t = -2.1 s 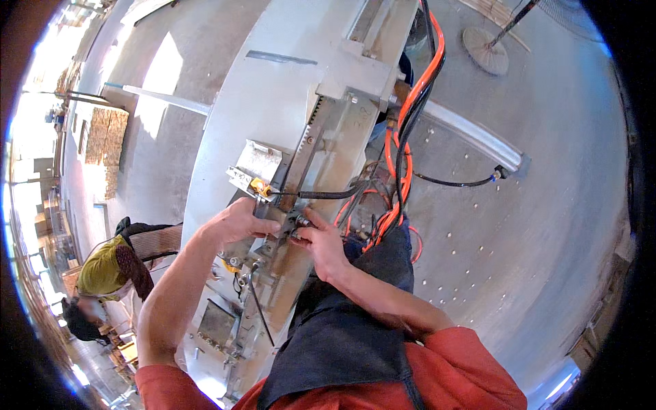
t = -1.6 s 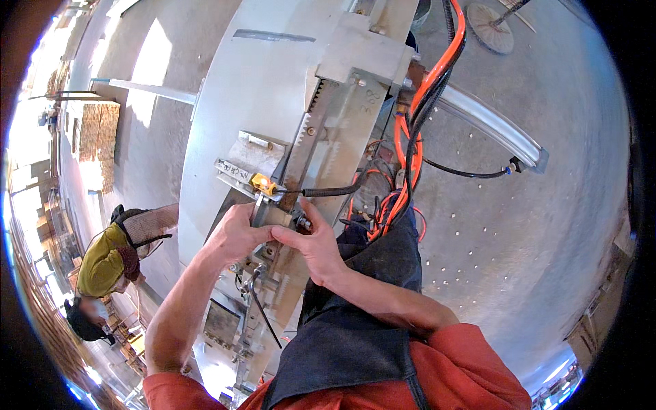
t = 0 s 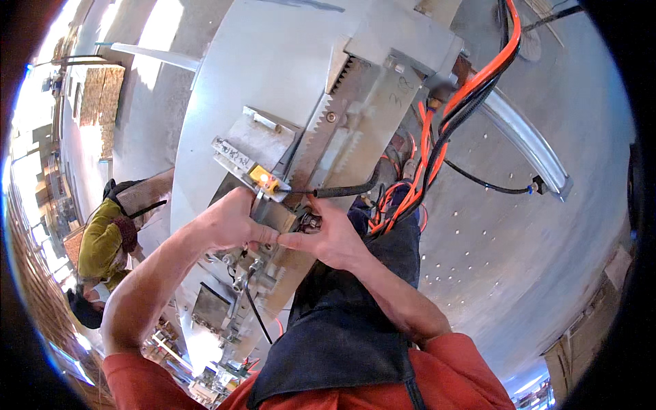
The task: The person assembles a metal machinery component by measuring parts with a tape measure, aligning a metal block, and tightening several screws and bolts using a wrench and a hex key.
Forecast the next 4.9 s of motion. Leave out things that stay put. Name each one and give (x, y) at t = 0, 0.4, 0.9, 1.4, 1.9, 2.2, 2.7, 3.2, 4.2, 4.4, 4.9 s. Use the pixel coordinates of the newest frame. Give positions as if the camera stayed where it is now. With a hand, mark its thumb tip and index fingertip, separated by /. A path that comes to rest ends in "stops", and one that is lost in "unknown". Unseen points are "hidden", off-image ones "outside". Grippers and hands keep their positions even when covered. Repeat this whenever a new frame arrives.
metal block with yellow sensor: (273, 211) (270, 219) (293, 188) (321, 156) (315, 157) (317, 167) (310, 162) (305, 159) hidden hidden hidden
left hand: (284, 238)/(277, 215) (276, 242)/(273, 226) (303, 214)/(293, 212) (328, 195)/(315, 175) (322, 193)/(314, 169) (318, 203)/(316, 184) (317, 201)/(308, 185) (320, 192)/(308, 164) (321, 226)/(309, 205) (311, 231)/(299, 207) (312, 229)/(299, 206)
right hand: (283, 238)/(293, 199) (282, 235)/(292, 197) (302, 218)/(303, 178) (349, 181)/(334, 176) (368, 216)/(368, 204) (374, 244)/(376, 232) (352, 236)/(357, 215) (315, 205)/(318, 186) (219, 335)/(217, 334) (223, 330)/(222, 331) (223, 330)/(218, 329)

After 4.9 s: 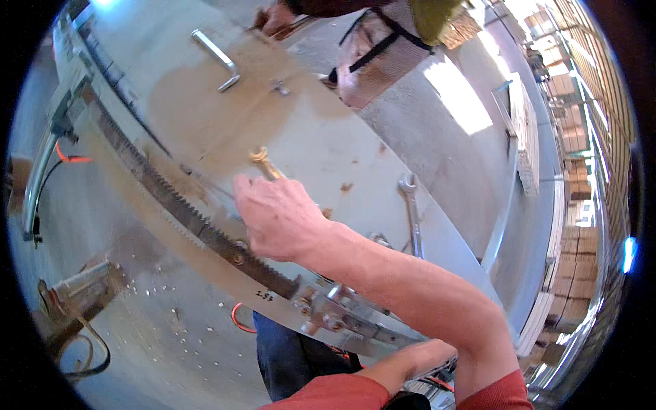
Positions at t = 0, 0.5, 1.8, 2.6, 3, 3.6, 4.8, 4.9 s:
long thin hex key: (215, 186) (505, 366) (402, 371) (417, 369) (395, 367) (394, 367) (400, 363) (403, 366)
left hand: (433, 363)/(436, 350) (424, 346)/(424, 333) (430, 353)/(430, 335) stops
right hand: (262, 217)/(259, 201) (497, 372)/(512, 356) (415, 368)/(424, 369) (414, 374)/(410, 372) (390, 390)/(391, 388) (389, 390)/(390, 389) (398, 383)/(394, 386) (401, 384)/(398, 388)

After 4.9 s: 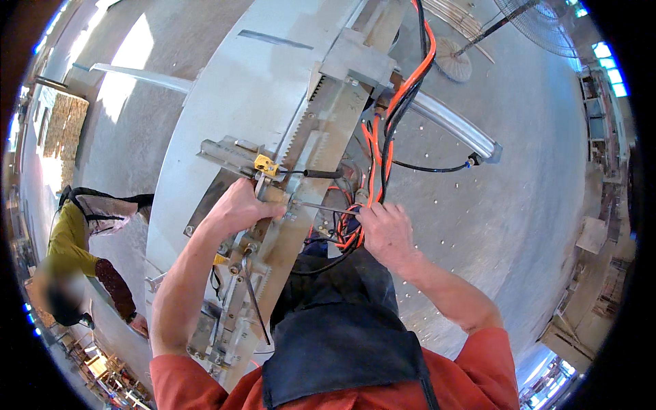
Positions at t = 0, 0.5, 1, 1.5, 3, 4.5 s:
long thin hex key: (332, 209) (331, 212) (327, 207) (323, 208) (296, 235) (302, 28)
yellow tape measure: (219, 258) (219, 258) (219, 258) (219, 258) (261, 260) (197, 261)
left hand: (281, 210)/(267, 204) (281, 211)/(263, 209) (280, 209)/(266, 205) (282, 210)/(260, 209) (288, 275)/(261, 248) (205, 255)/(207, 249)
right hand: (359, 220)/(368, 221) (356, 224)/(369, 225) (347, 217)/(360, 219) (345, 221)/(359, 226) (279, 252)/(270, 246) (288, 39)/(292, 46)

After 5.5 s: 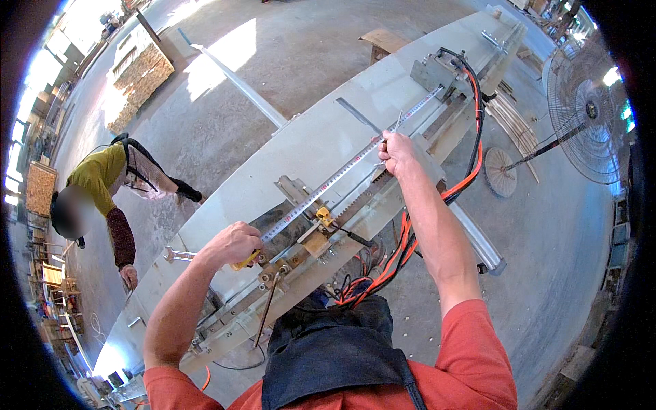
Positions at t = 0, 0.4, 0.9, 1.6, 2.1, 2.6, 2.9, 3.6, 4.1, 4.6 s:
long thin hex key: (397, 125) (397, 126) (392, 126) (394, 235) (372, 252) (368, 263) (370, 269) (359, 290) (343, 287) (343, 269)
yellow tape measure: (244, 259) (244, 260) (243, 260) (211, 261) (227, 270) stops
left hand: (255, 255)/(258, 249) (255, 253)/(257, 252) (258, 247)/(256, 254) (214, 264)/(215, 265) (231, 265)/(225, 254) (347, 275)/(359, 274) (345, 258)/(357, 256) (350, 257)/(358, 252) (343, 258)/(350, 252) (347, 270)/(356, 259)
right hand: (385, 132)/(381, 135) (385, 132)/(383, 135) (378, 134)/(376, 138) (387, 250)/(373, 261) (358, 262)/(358, 259) (350, 262)/(352, 258) (349, 266)/(350, 262) (341, 279)/(340, 270) (325, 283)/(324, 273) (335, 256)/(338, 233)

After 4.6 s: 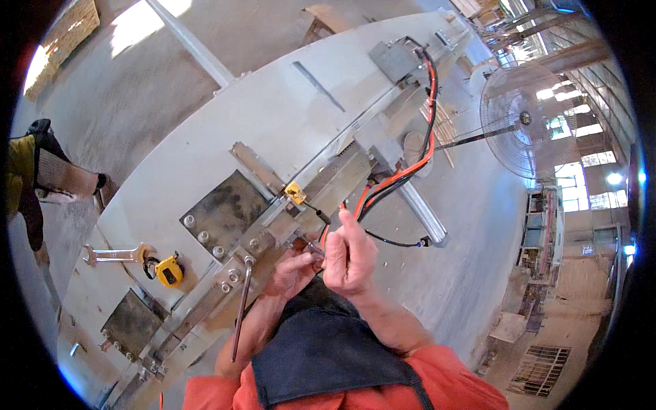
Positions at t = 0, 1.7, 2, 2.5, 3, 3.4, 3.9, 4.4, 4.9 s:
long thin hex key: (322, 251) (339, 222) (342, 220) (333, 255) (311, 260) (296, 271) (293, 271) stops
left hand: (314, 251)/(320, 239) (320, 235)/(325, 241) (315, 235)/(320, 236) (304, 249)/(312, 245) (303, 246)/(310, 239) (298, 247)/(310, 240) (297, 247)/(308, 241) (292, 249)/(307, 241) (294, 253)/(308, 254)
right hand: (329, 239)/(335, 212) (361, 160)/(362, 154) (367, 166)/(366, 163) (352, 247)/(347, 234) (312, 288)/(313, 276) (273, 317)/(267, 307) (272, 321)/(268, 313) (261, 319)/(257, 310) (266, 319)/(261, 310)

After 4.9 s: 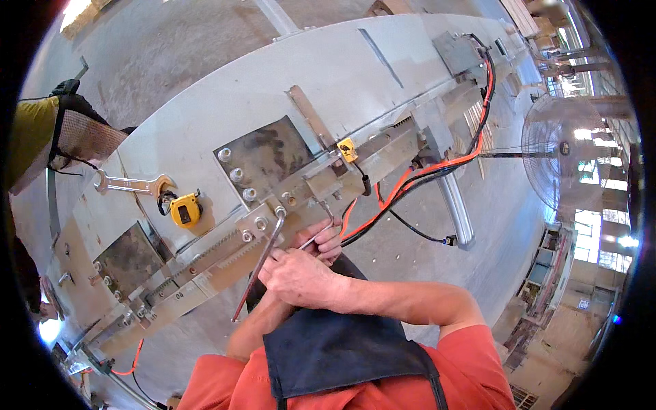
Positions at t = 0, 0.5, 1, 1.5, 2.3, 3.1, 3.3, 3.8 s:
long thin hex key: (314, 237) (368, 212) (353, 206) (350, 230) (339, 238) (339, 240) (334, 239) (382, 237)
left hand: (323, 218)/(337, 223) (330, 214)/(341, 216) (334, 219)/(340, 222) (343, 246)/(344, 237) (328, 217)/(333, 219) (329, 218)/(336, 224) (327, 218)/(334, 224) (329, 255)/(334, 248)
right hand: (278, 283)/(273, 273) (401, 193)/(391, 190) (368, 202)/(361, 204) (362, 250)/(356, 245) (349, 254)/(348, 247) (353, 257)/(342, 268) (339, 258)/(337, 261) (352, 244)/(345, 250)

